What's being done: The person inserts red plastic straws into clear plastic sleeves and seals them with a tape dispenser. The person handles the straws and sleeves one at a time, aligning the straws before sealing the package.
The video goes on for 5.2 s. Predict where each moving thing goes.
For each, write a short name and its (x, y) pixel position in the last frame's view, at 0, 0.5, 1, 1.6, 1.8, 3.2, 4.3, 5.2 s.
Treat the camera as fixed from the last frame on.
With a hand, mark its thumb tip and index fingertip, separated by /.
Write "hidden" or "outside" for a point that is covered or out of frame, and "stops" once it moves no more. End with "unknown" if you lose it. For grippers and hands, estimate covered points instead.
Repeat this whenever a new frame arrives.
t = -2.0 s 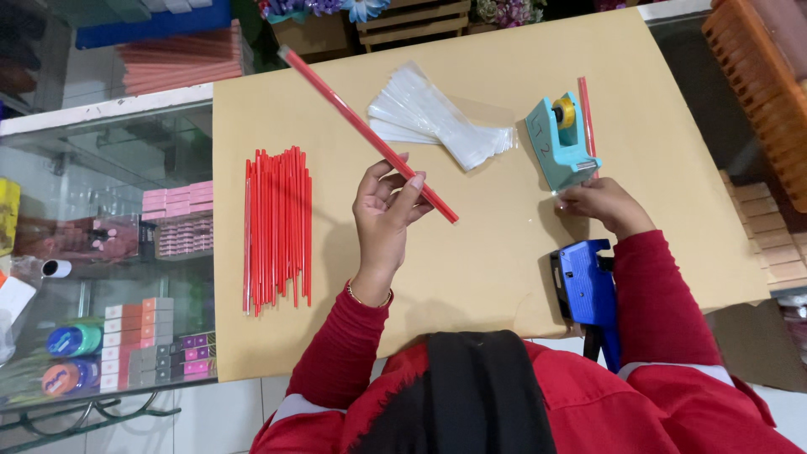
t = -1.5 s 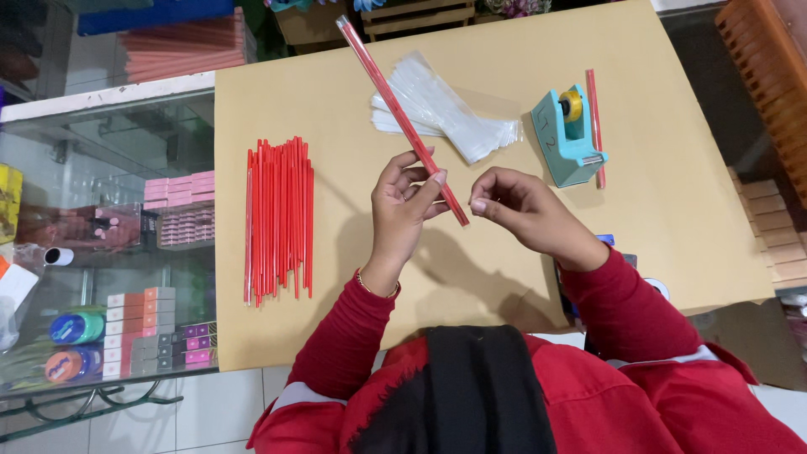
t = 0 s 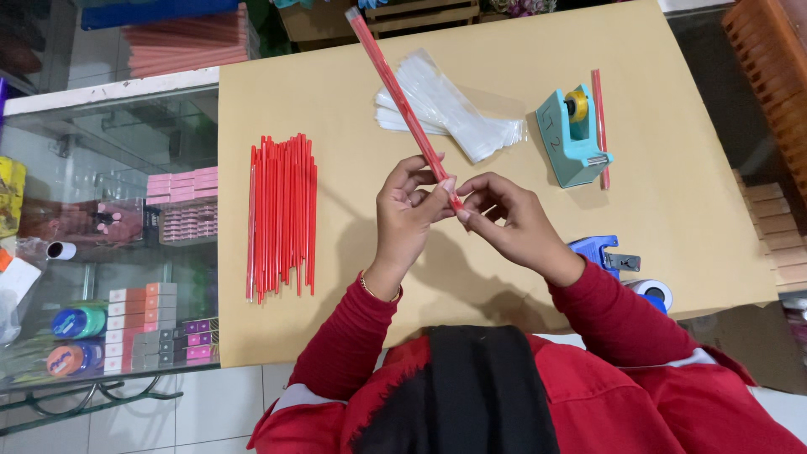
red straws in clear sleeve: (409, 116) (378, 119) (387, 125) (388, 133) (381, 125) (460, 203) (450, 198) (449, 199)
left hand: (450, 181)/(439, 155) (424, 170)/(410, 148) (446, 188)/(434, 159) (432, 186)/(423, 159) (430, 181)/(419, 154) (463, 213)/(463, 206) (452, 191)/(451, 189) (455, 186)/(454, 187)
right hand: (463, 217)/(458, 193) (459, 246)/(459, 180) (469, 214)/(453, 206) (485, 216)/(458, 218) (470, 220)/(454, 221) (464, 153)/(467, 154) (456, 190)/(464, 178) (455, 187)/(462, 179)

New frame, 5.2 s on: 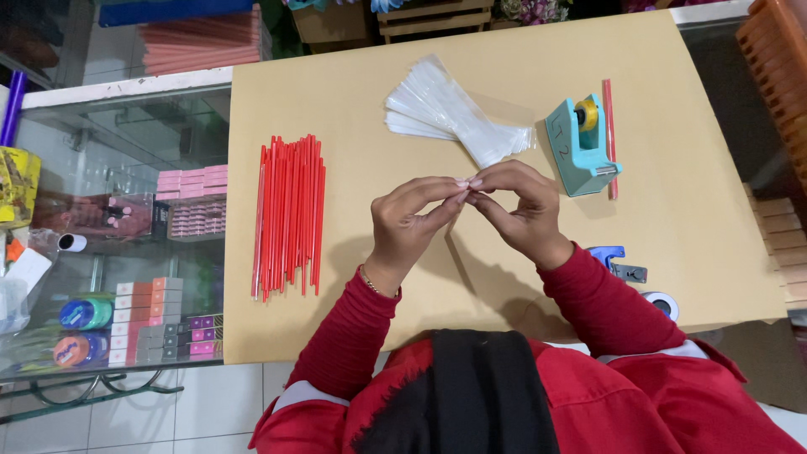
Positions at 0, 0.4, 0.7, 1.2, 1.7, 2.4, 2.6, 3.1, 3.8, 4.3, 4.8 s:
right hand: (465, 193)/(472, 185) (471, 191)/(476, 187) (475, 187)/(479, 185) (478, 192)/(481, 181) (482, 193)/(477, 181) (486, 198)/(485, 193) (489, 197)/(488, 189) (489, 196)/(488, 185) (479, 188)/(477, 194) (485, 186)/(474, 198) (632, 159)/(629, 160)

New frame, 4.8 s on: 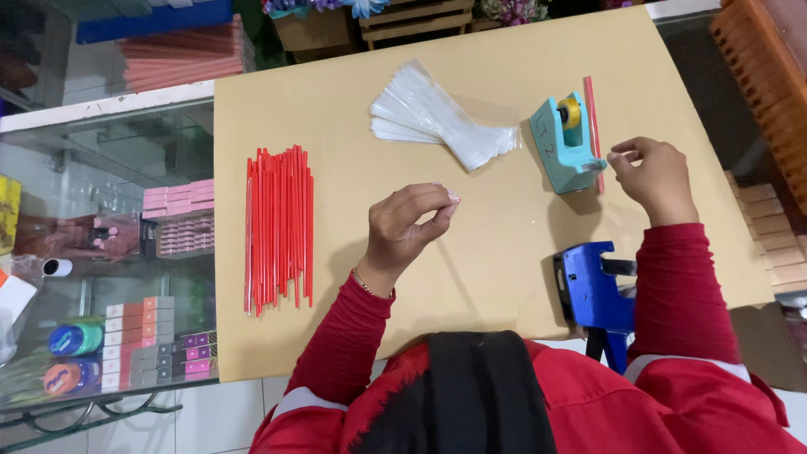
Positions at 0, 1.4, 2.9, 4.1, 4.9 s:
left hand: (449, 201)/(450, 202) (449, 197)/(448, 200) (453, 198)/(454, 199) (450, 198)/(451, 201) (464, 215)/(465, 214)
right hand: (615, 153)/(612, 154) (602, 170)/(593, 173) (606, 171)/(596, 184) (558, 175)/(552, 182) (475, 201)/(478, 214)

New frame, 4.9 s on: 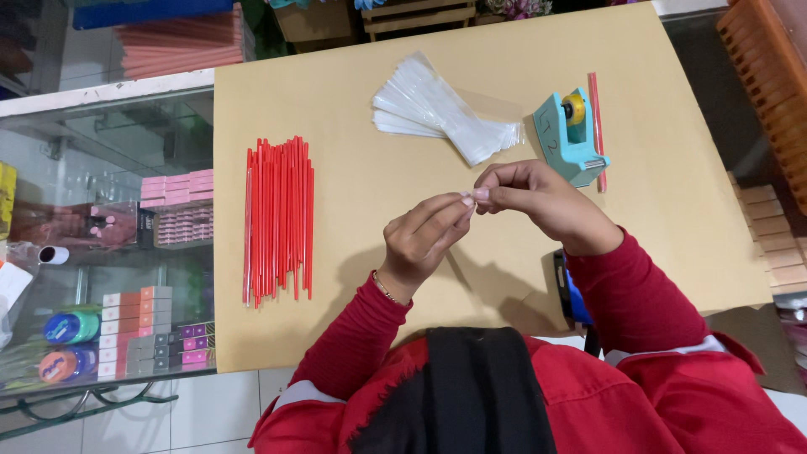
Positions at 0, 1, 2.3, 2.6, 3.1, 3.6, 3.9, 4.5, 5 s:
red straws in clear sleeve: (467, 206) (468, 208) (462, 199) (454, 198) (441, 208) (441, 207) (447, 203) (472, 191) (475, 201)
left hand: (468, 209)/(470, 209) (469, 208)/(473, 201) (462, 202)/(473, 177) (464, 195)/(469, 173) (446, 184)/(456, 187) (444, 185)/(447, 178) (455, 189)/(457, 175) (465, 216)/(463, 204) (469, 226)/(472, 215)
right hand: (480, 196)/(482, 210) (485, 207)/(483, 214) (462, 195)/(467, 200) (456, 186)/(464, 167) (440, 192)/(430, 172) (456, 189)/(431, 176) (455, 174)/(443, 184) (487, 117)/(479, 128) (518, 98)/(481, 121)

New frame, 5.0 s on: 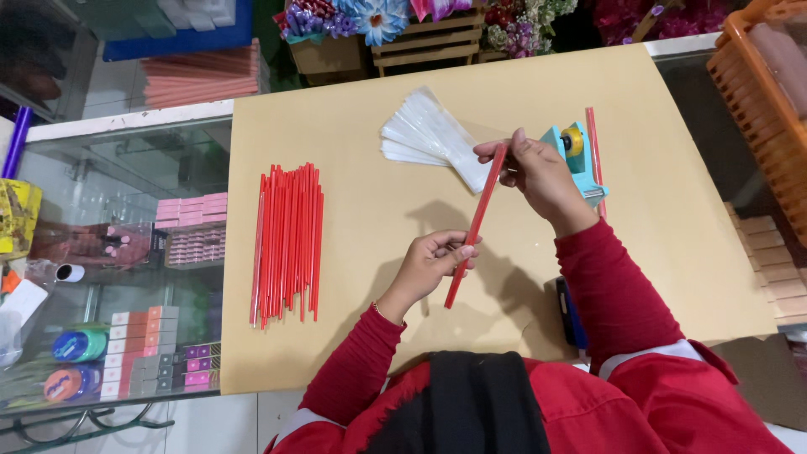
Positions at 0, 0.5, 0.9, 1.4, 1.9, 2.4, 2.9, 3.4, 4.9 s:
red straws in clear sleeve: (477, 224) (481, 227) (490, 200) (476, 177) (622, 153) (603, 161) stops
clear plastic sleeve: hidden hidden hidden hidden hidden hidden hidden (454, 139) (425, 195)
left hand: (471, 249)/(474, 239) (477, 255)/(481, 244) (466, 260)/(468, 245) (469, 241)/(467, 224) (410, 262)/(410, 244) (412, 261)/(410, 244) (357, 243)/(348, 224) (360, 243)/(354, 226) (419, 223)/(420, 211)
right hand: (517, 129)/(482, 150) (508, 139)/(487, 151) (510, 134)/(494, 143) (464, 226)/(465, 202) (620, 176)/(625, 165) (623, 151)/(622, 148) (443, 207)/(444, 202) (465, 159)/(475, 162) (429, 191)/(443, 163)

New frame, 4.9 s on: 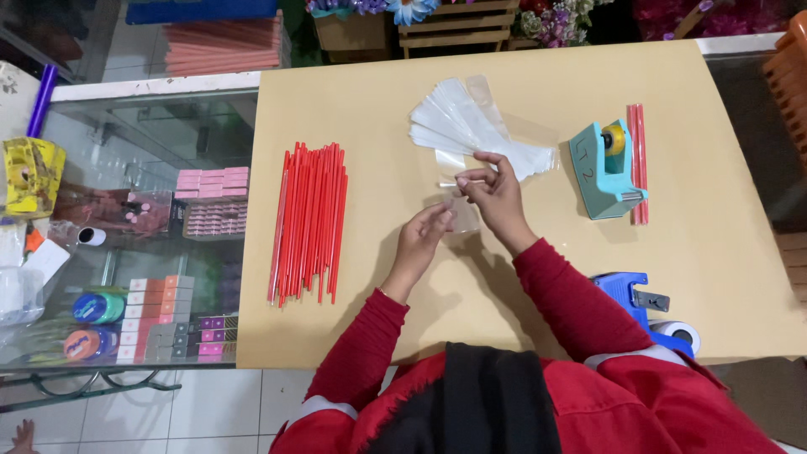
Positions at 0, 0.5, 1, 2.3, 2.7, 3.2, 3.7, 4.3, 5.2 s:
clear plastic sleeve: (455, 187) (442, 219) (420, 210) (401, 283) (398, 281) (419, 276) (422, 275) (421, 269) (411, 280)
pair of red straws: hidden hidden hidden (342, 235) (352, 221) (434, 200) (455, 208) (447, 216) (446, 236)
left hand: (448, 216)/(449, 202) (439, 238)/(437, 239) (392, 239)/(384, 238) (390, 265)/(378, 261) (380, 259)/(369, 256) (367, 239)/(367, 231) (407, 220)/(383, 212) (440, 216)/(430, 209) (447, 234)/(443, 231)
right hand: (461, 183)/(477, 155) (458, 213)/(476, 190) (421, 229)/(427, 231) (349, 225)/(339, 214) (355, 221)/(341, 206) (453, 204)/(466, 194) (464, 221)/(478, 212) (456, 232)/(462, 227) (456, 213)/(454, 219)

